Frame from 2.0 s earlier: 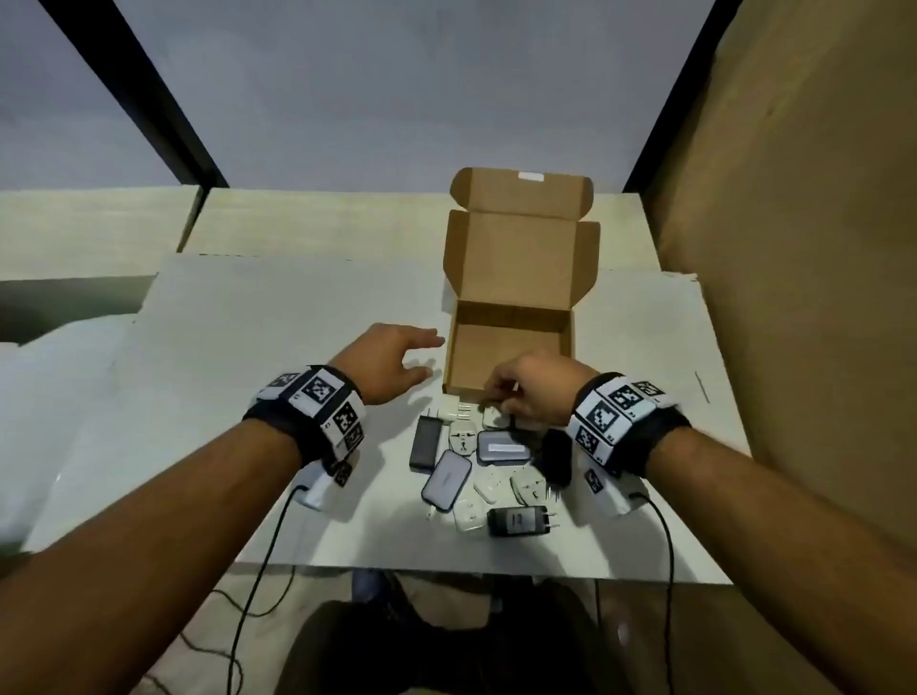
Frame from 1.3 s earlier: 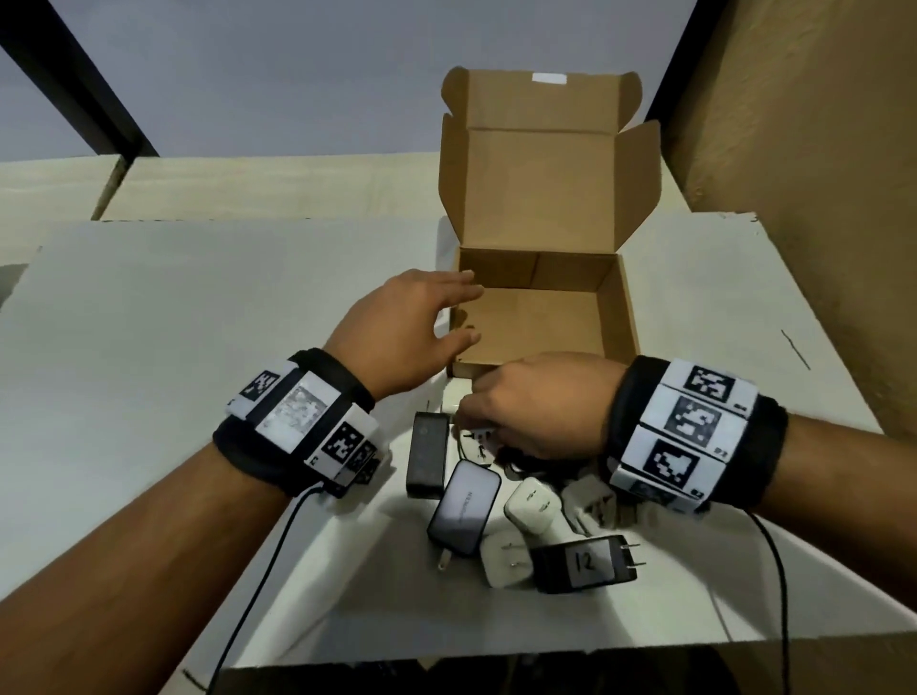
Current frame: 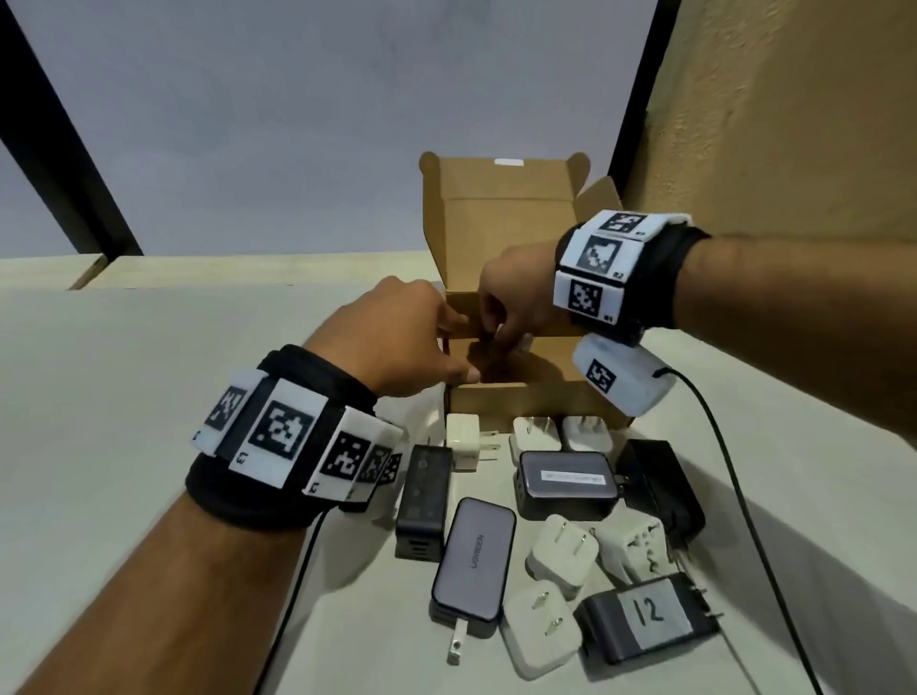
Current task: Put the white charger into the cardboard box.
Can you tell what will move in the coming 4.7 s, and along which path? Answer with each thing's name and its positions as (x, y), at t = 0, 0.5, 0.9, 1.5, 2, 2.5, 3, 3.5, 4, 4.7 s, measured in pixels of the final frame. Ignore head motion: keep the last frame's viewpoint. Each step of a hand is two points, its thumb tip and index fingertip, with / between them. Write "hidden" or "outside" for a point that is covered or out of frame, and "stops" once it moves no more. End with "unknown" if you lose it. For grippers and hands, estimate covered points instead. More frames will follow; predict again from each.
white cube plug adapter: (519, 341) (511, 349) (502, 350) (463, 336) stops
white cube plug adapter: (536, 436) (536, 436) (536, 436) (536, 436) (536, 436) (521, 419) (522, 344) (506, 360) (497, 346) (499, 340)
right hand: (482, 344)/(498, 331) (494, 331)/(493, 309) (530, 345)/(510, 342) (508, 323)/(475, 330) (531, 415)/(509, 410) (517, 385)/(505, 385) (517, 317)/(513, 316) (496, 321)/(490, 320) (513, 363)/(496, 345) (547, 340)/(526, 325)

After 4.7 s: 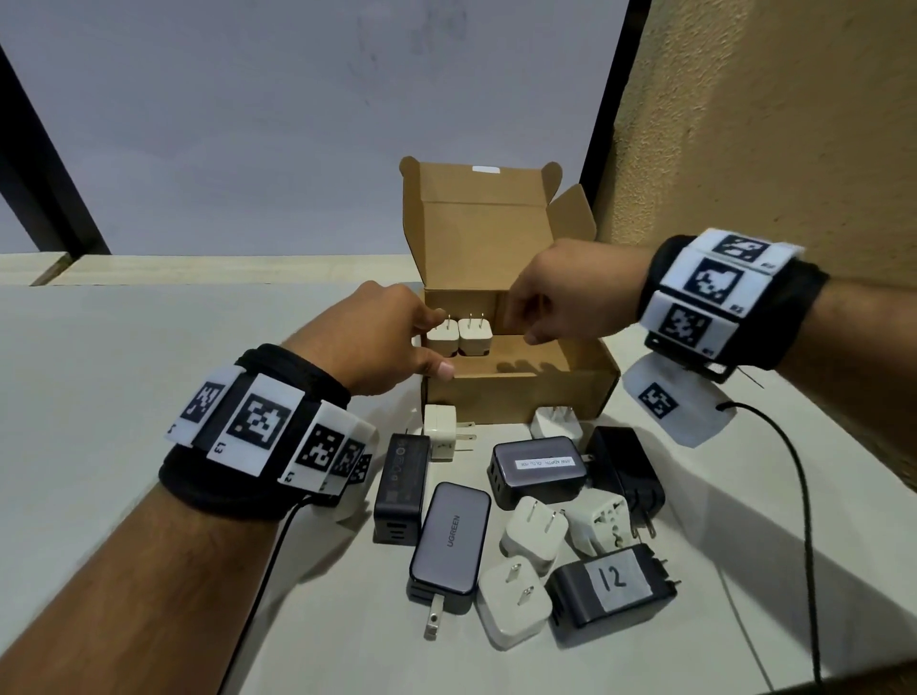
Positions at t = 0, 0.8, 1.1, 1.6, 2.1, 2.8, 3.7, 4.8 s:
white cube plug adapter: (556, 424) (552, 422) (537, 406) (523, 315) (509, 348) (505, 338) stops
white cube plug adapter: (440, 428) (440, 428) (440, 428) (440, 428) (440, 428) (440, 428) (464, 435) (547, 358)
left hand: (459, 368)/(446, 308) (461, 369)/(442, 315) (462, 368)/(441, 317) (462, 367)/(442, 314) (462, 365)/(444, 315) (474, 368)/(441, 324) (462, 357)/(454, 307) (441, 381)/(433, 328)
right hand: (520, 334)/(501, 321) (543, 404)/(525, 400) (529, 383)/(512, 376) (517, 297)/(511, 291) (510, 296)/(499, 293) (528, 332)/(514, 325) (461, 431)/(440, 409) (548, 312)/(545, 311)

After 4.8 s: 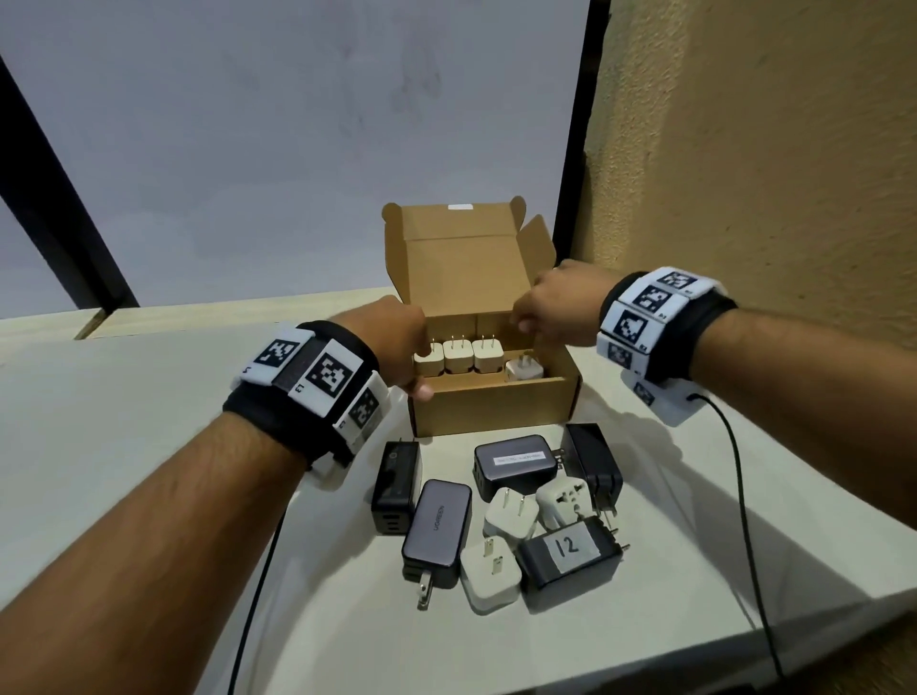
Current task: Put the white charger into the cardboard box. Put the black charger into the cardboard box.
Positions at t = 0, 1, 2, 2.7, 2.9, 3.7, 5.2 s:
white cube plug adapter: (524, 368) (515, 352) stops
black charger: (592, 463) (592, 463) (592, 463) (611, 465) (611, 460) (557, 309) (448, 373)
left hand: (429, 395)/(421, 350) (430, 393)/(424, 351) (435, 397)/(398, 361) (429, 394)/(407, 364) (429, 395)/(407, 367) (435, 399)/(411, 362) (438, 389)/(422, 349)
right hand: (520, 328)/(520, 327) (514, 348)/(494, 340) (524, 405)/(500, 398) (633, 482)/(573, 430) (631, 475)/(583, 441) (531, 326)/(533, 322) (458, 372)/(447, 361)

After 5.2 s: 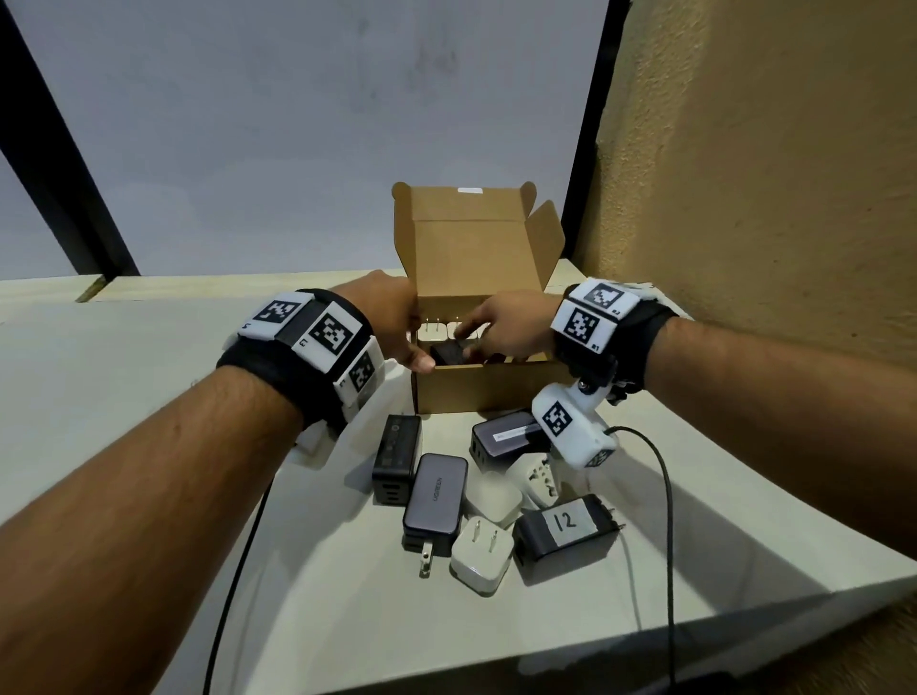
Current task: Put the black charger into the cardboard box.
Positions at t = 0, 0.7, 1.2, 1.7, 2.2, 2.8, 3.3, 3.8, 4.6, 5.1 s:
black charger: (451, 353) (437, 351) stops
dark gray charger with white label strip: (507, 437) (507, 437) (506, 438) (505, 430) (545, 342) (494, 326) (472, 352) (463, 344) (462, 352) (460, 352)
left hand: (442, 367)/(427, 327) (443, 369)/(413, 337) (441, 370)/(415, 336) (437, 370)/(417, 344) (432, 370)/(412, 340) stops
right hand: (462, 351)/(451, 340) (456, 353)/(456, 359) (531, 435)/(496, 409) (538, 451)/(494, 402) (566, 311)/(551, 330) (475, 309)/(504, 290) (445, 331)/(466, 326) (441, 352)/(463, 332) (471, 348)/(475, 348) (570, 496)/(530, 453)

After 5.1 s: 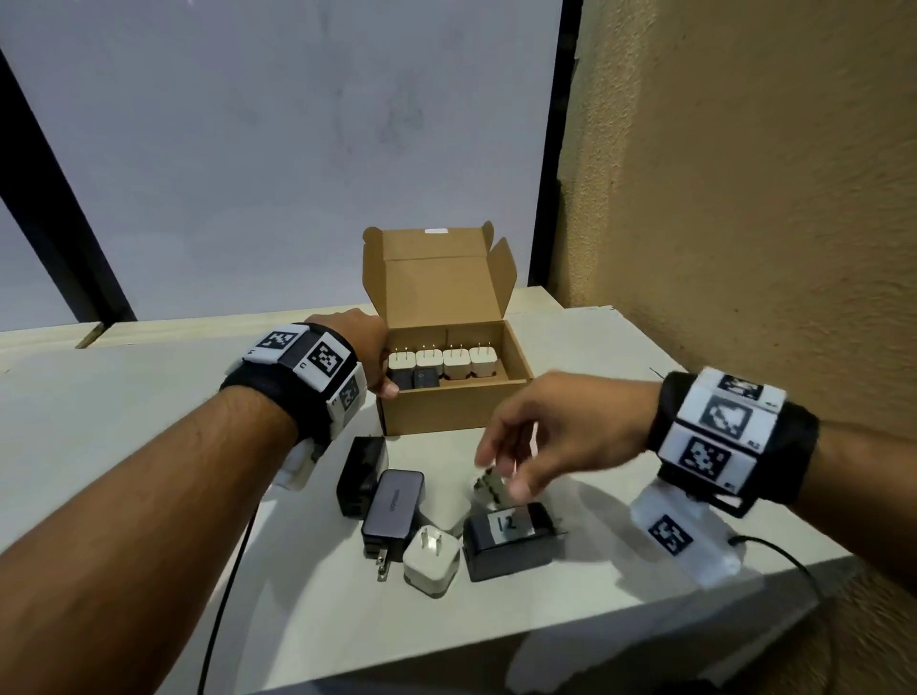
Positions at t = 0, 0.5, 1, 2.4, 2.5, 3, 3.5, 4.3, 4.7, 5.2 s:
black charger labeled 12: (510, 539) (509, 492) (475, 346) (450, 372) stops
gray and black Ugreen charger: (393, 512) (393, 512) (393, 512) (393, 512) (393, 512) (389, 504) (444, 360) (478, 329) (477, 306) (488, 359)
right hand: (505, 497)/(475, 463) (519, 494)/(490, 467) (456, 309)/(462, 311) (441, 379)/(429, 372) (403, 448)/(407, 432) (365, 545)/(381, 441) (420, 399)/(430, 308) (467, 335)/(468, 303) (456, 336)/(459, 289) (497, 351)/(459, 347)

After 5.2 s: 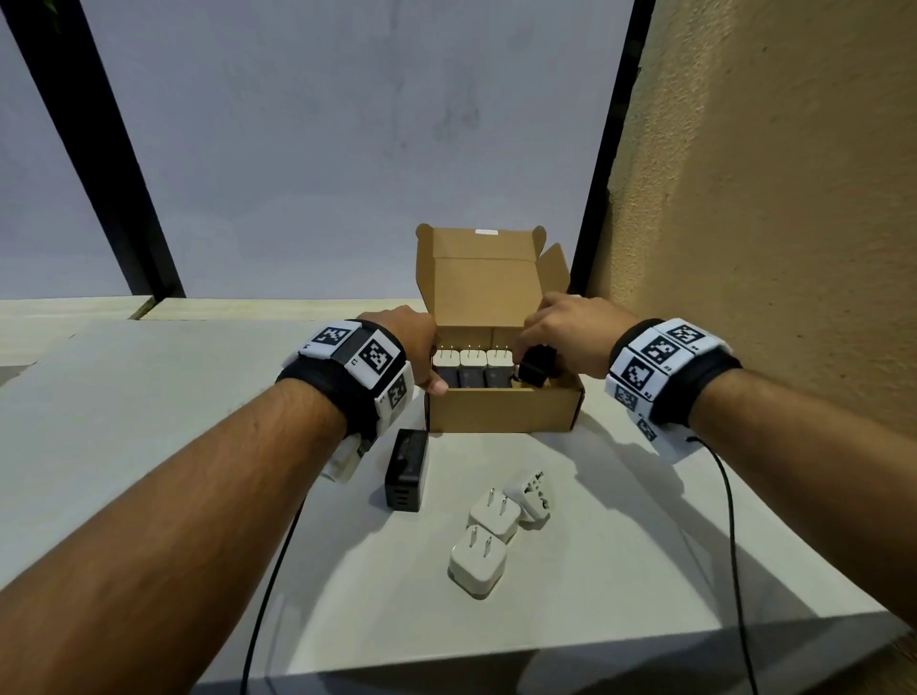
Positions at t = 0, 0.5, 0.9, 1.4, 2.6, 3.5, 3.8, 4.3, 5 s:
gray and black Ugreen charger: (537, 364) (533, 376) (524, 379) stops
black multiport charger: (407, 469) (407, 469) (407, 469) (407, 469) (460, 456) (554, 372) (548, 373) (547, 373) (540, 379)
right hand: (547, 357)/(508, 350) (546, 366)/(509, 377) (550, 380)/(512, 377) (532, 358)/(549, 376) (444, 465)/(426, 430) (532, 354)/(540, 327) (520, 370)/(534, 354) (558, 357)/(551, 354) (527, 363)/(509, 372)

